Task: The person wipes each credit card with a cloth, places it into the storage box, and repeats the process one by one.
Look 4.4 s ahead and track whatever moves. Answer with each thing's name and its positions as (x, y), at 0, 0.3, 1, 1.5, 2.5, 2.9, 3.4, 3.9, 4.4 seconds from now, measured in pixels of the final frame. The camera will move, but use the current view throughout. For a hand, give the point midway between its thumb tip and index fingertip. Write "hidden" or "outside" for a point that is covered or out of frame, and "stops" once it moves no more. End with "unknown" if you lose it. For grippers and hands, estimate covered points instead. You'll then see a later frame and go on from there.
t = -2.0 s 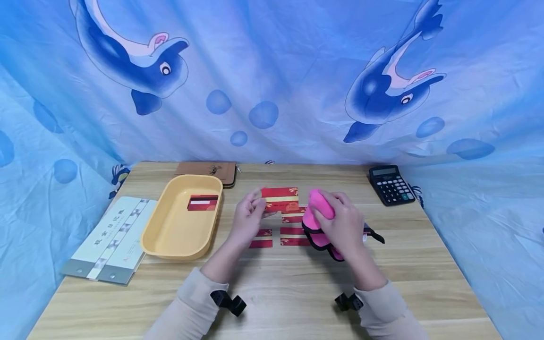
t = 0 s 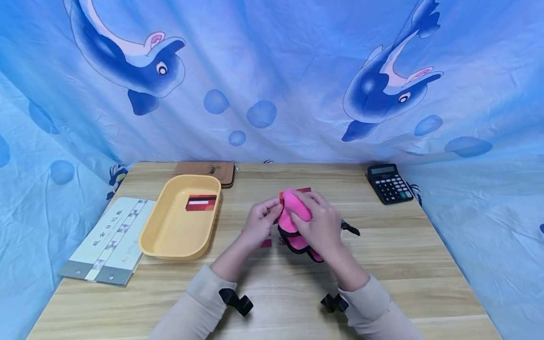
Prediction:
pink cloth with black trim: (295, 223) (308, 218) (298, 222) (296, 223) (316, 224) (320, 225) (319, 226) (319, 226) (323, 228)
red credit card: (293, 199) (291, 197) (295, 199) (294, 199) (243, 185) (208, 176) (197, 190) (202, 200) (202, 202)
left hand: (280, 204) (277, 203) (280, 203) (280, 205) (224, 185) (188, 178) (174, 192) (183, 201) (188, 189)
right hand: (288, 202) (300, 198) (291, 203) (288, 203) (310, 201) (314, 202) (314, 203) (313, 204) (317, 205)

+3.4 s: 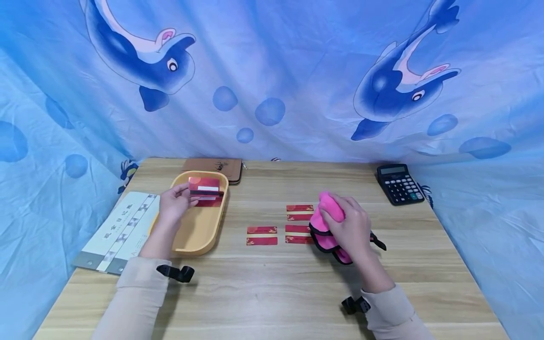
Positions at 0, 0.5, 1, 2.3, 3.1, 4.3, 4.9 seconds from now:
pink cloth with black trim: (326, 226) (326, 225) (330, 228) (336, 231) (338, 232) (336, 231) (321, 220)
red credit card: (205, 187) (210, 197) stops
red credit card: (300, 212) (300, 212) (300, 212) (300, 212) (302, 212) (289, 198) (302, 201)
left hand: (182, 188) (191, 197) (196, 186) (282, 209) (291, 211) (274, 197) (293, 200)
right hand: (321, 203) (320, 203) (325, 204) (332, 208) (333, 209) (331, 208) (314, 198)

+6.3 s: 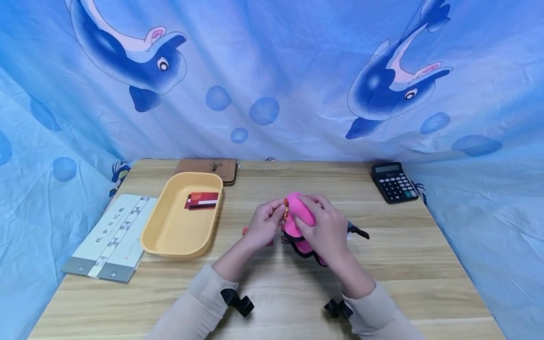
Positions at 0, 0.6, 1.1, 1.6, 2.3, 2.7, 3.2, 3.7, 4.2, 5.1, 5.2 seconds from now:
pink cloth with black trim: (298, 226) (295, 228) (313, 221) (329, 222) (325, 222) (312, 222) (301, 223) (308, 223) (293, 227) (323, 222) (326, 223)
red credit card: (298, 206) (304, 204) (288, 202) (284, 195) (280, 193) (292, 198) (300, 202) (295, 203) (302, 201) (266, 189) (257, 185)
left hand: (285, 205) (286, 204) (272, 199) (266, 195) (264, 195) (276, 201) (286, 208) (279, 206) (282, 208) (245, 193) (235, 189)
right hand: (293, 206) (285, 210) (307, 200) (324, 200) (319, 200) (305, 201) (293, 203) (300, 202) (283, 206) (317, 201) (320, 200)

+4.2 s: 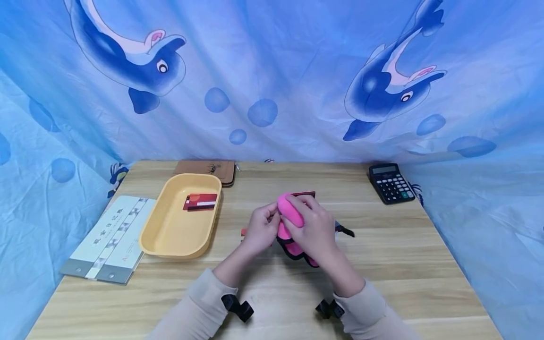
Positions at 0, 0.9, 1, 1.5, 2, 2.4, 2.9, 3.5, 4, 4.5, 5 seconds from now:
pink cloth with black trim: (292, 228) (321, 223) (324, 224) (331, 225) (330, 227) (330, 228) (330, 229) (333, 229) (336, 231) stops
red credit card: (300, 201) (264, 190) (256, 186) (207, 180) (200, 195) (203, 198) (201, 203) stops
left hand: (280, 209) (243, 194) (234, 190) (185, 183) (178, 195) (182, 200) (178, 195) (210, 193) (245, 221) (246, 236) (245, 237)
right hand: (281, 207) (315, 202) (318, 201) (325, 201) (325, 203) (324, 205) (325, 205) (329, 205) (331, 207) (333, 208) (330, 212)

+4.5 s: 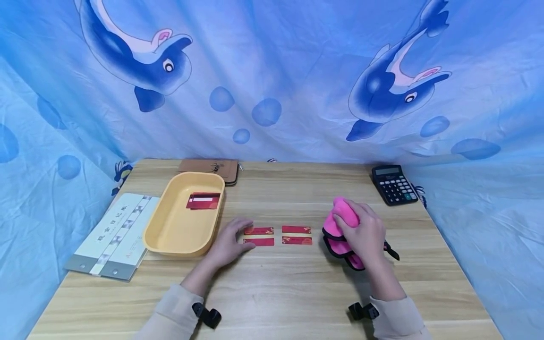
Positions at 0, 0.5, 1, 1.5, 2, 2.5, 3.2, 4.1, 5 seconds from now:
pink cloth with black trim: (340, 231) (338, 234) (338, 234) (336, 234) (334, 234) (332, 233) (313, 228) (306, 225) (301, 226)
red credit card: (259, 236) (258, 237) (257, 235) (258, 236) (260, 238) (262, 227) (289, 203) (299, 205) (301, 206)
left hand: (249, 235) (248, 235) (248, 236) (250, 234) (253, 236) (251, 223) (271, 203) (285, 202) (288, 202)
right hand: (336, 208) (333, 211) (333, 211) (331, 211) (330, 212) (327, 212) (305, 207) (298, 203) (294, 205)

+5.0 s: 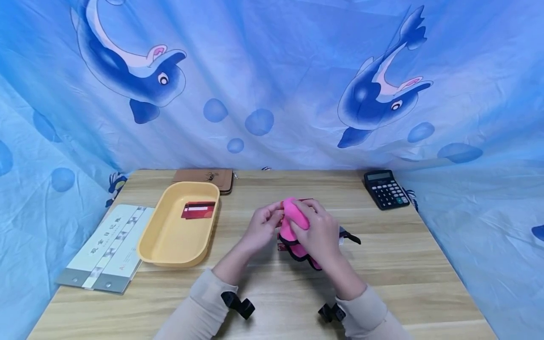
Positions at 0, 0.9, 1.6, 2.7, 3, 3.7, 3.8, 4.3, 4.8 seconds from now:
pink cloth with black trim: (294, 231) (290, 234) (305, 229) (319, 229) (316, 229) (306, 228) (304, 228) (295, 232) (309, 227)
red credit card: (294, 212) (298, 210) (290, 211) (283, 198) (281, 199) (290, 207) stops
left hand: (281, 208) (281, 208) (277, 210) (265, 201) (266, 202) (276, 210) (278, 211) (286, 215) (278, 210)
right hand: (287, 211) (280, 215) (296, 210) (313, 206) (309, 208) (298, 207) (296, 207) (284, 212) (302, 205)

